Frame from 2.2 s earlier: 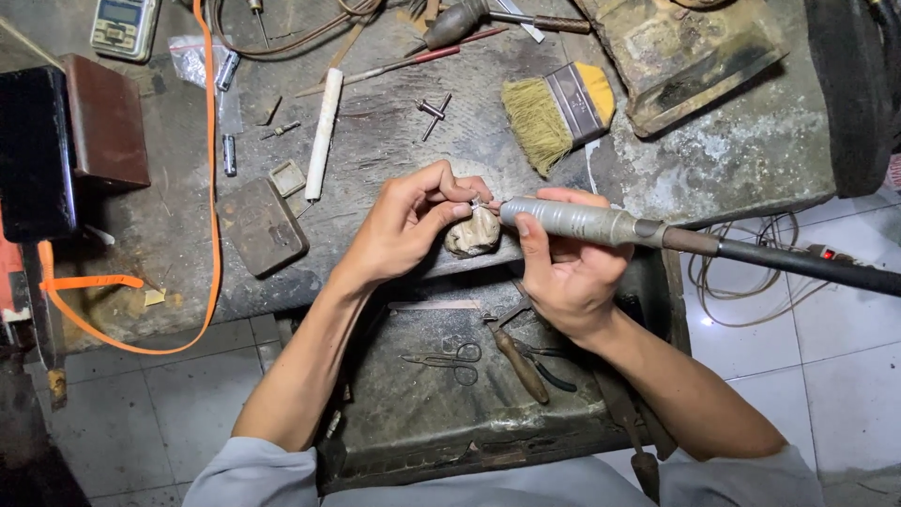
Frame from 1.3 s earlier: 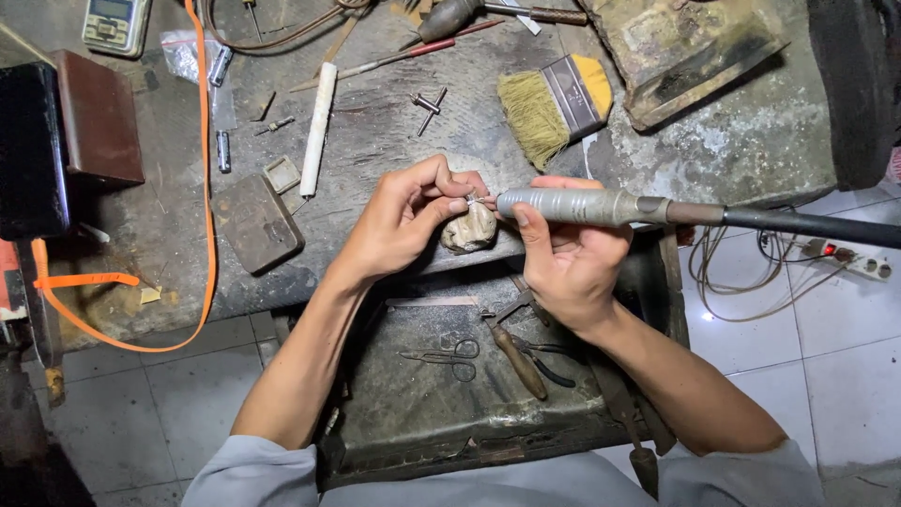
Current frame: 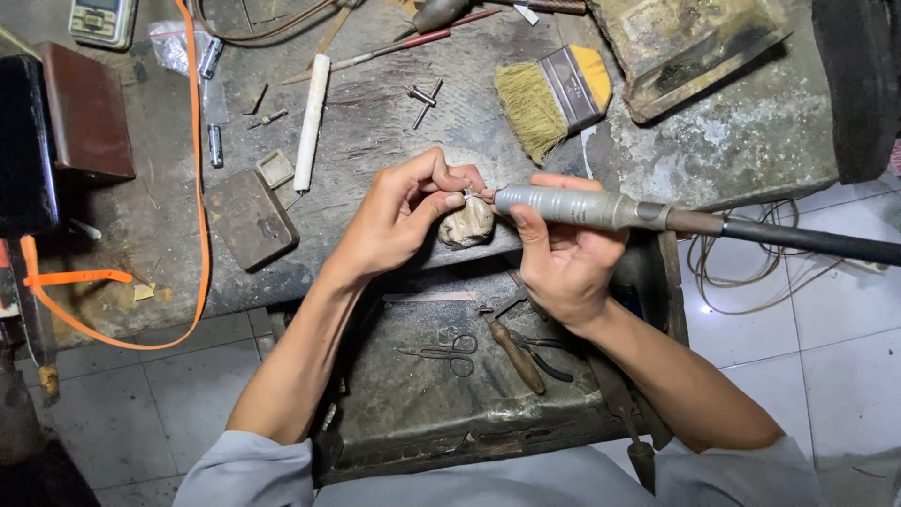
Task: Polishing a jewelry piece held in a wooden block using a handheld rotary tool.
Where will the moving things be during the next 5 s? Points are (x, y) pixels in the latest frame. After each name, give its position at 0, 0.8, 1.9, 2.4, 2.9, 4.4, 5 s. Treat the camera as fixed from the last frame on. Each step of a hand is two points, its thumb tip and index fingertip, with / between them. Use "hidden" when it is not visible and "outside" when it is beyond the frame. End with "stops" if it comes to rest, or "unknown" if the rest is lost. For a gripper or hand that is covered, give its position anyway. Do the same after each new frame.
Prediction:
grey rotary tool handpiece: (573, 207) (571, 220) (563, 217) (569, 217) (561, 222) (566, 213) (570, 220)
right hand: (520, 205)/(542, 188) (522, 212)/(549, 196) (504, 213)/(531, 195) (518, 209)/(544, 192) (498, 215)/(528, 197) (508, 212)/(535, 196) (518, 210)/(546, 194)

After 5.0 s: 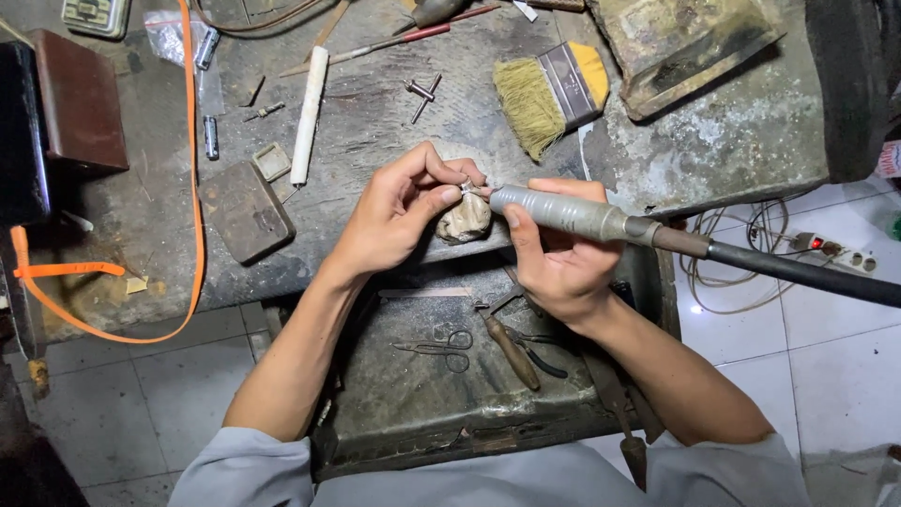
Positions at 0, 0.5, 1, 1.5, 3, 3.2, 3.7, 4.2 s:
grey rotary tool handpiece: (566, 215) (573, 219) (592, 221) (591, 221) (595, 217) (595, 219) (582, 250) (580, 244)
small silver ring: (466, 187) (464, 188) (450, 172) (439, 164) (413, 180) (407, 177) stops
white wax candle: (308, 115) (308, 115) (308, 115) (308, 115) (308, 115) (308, 115) (432, 200) (449, 222)
left hand: (455, 190)/(457, 183) (456, 190)/(456, 181) (446, 182)/(444, 148) (428, 161)/(439, 142) (412, 181)/(404, 136) (332, 125)/(303, 104) (426, 217)/(434, 210) (442, 234)/(454, 229)
right hand: (515, 205)/(543, 189) (515, 205)/(541, 188) (538, 206)/(565, 190) (541, 210)/(566, 192) (543, 206)/(570, 191) (544, 207)/(571, 190) (534, 252)/(554, 223) (554, 245)/(570, 218)

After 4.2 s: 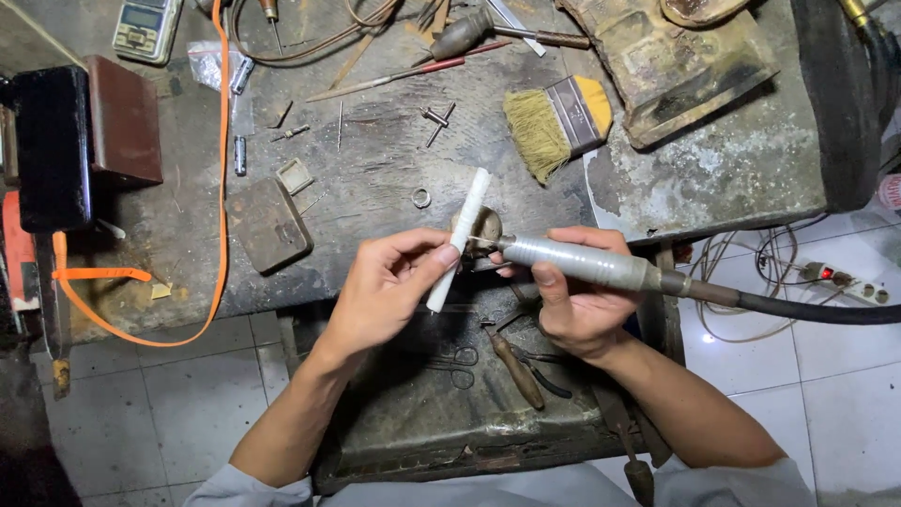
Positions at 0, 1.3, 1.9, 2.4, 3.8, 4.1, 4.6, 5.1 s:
grey rotary tool handpiece: (583, 263) (578, 229) (577, 231) (576, 232) (570, 229) (574, 229) (573, 230) (564, 230)
small silver ring: (421, 197) (475, 205) stops
white wax candle: (459, 239) (321, 152) stops
left hand: (452, 251)/(464, 246) (468, 206)/(477, 183) (469, 209)/(471, 201) (469, 211)/(469, 203) (470, 213)/(468, 209) stops
right hand: (559, 263)/(574, 238) (531, 222)/(553, 206) (523, 221)/(548, 205) (529, 223)/(554, 207) (523, 224)/(563, 214) (524, 222)/(549, 207) (523, 222)/(549, 205) (515, 224)/(563, 214)

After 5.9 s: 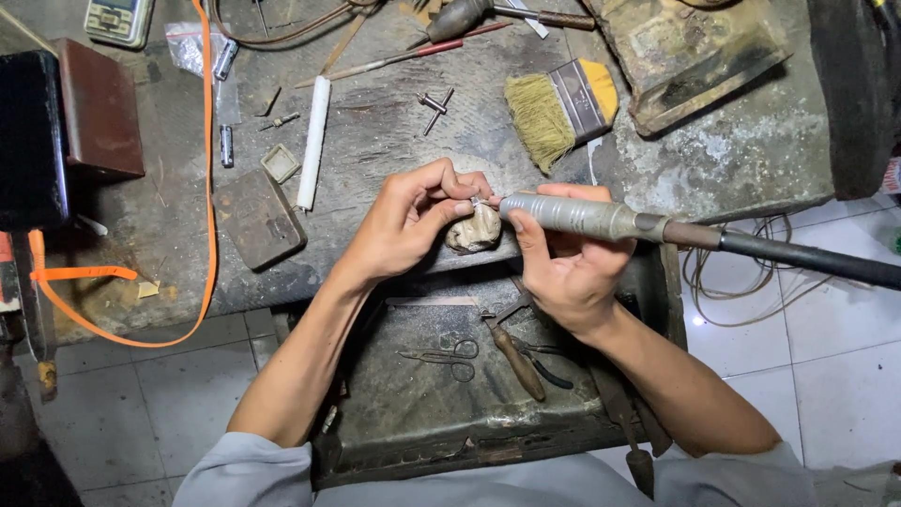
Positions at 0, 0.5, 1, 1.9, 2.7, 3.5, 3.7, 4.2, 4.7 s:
grey rotary tool handpiece: (576, 217) (583, 220) (580, 218) (579, 223) (583, 229) (562, 240) (568, 223) (578, 229) (561, 235)
right hand: (517, 215)/(566, 208) (530, 210)/(554, 195) (518, 214)/(551, 199) (523, 216)/(555, 195) (525, 219)/(556, 201) (502, 234)/(540, 211) (506, 216)/(538, 199) (522, 219)/(553, 204) (501, 224)/(532, 209)

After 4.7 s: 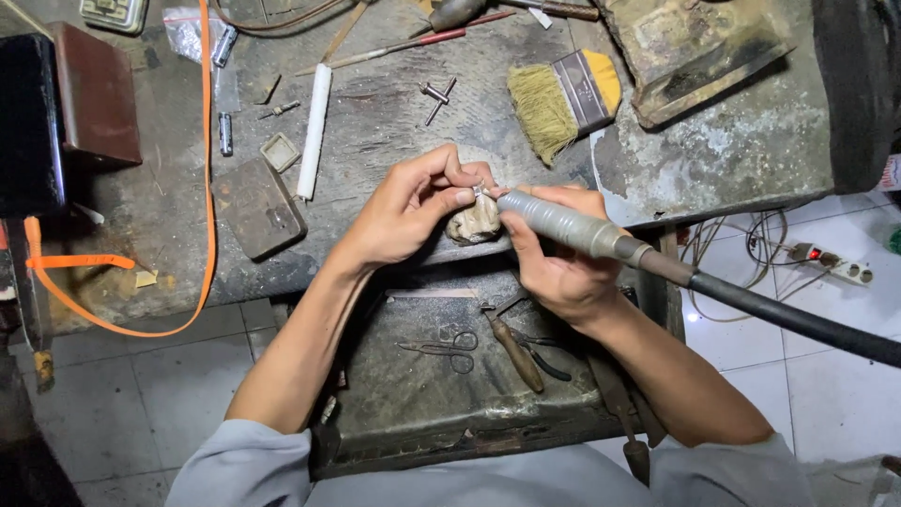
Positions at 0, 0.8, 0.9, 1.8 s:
grey rotary tool handpiece: (563, 225) (584, 214) (578, 217) (590, 217)
right hand: (503, 214)/(534, 198) (522, 205)/(553, 186) (514, 206)/(546, 193) (529, 212)/(565, 186)

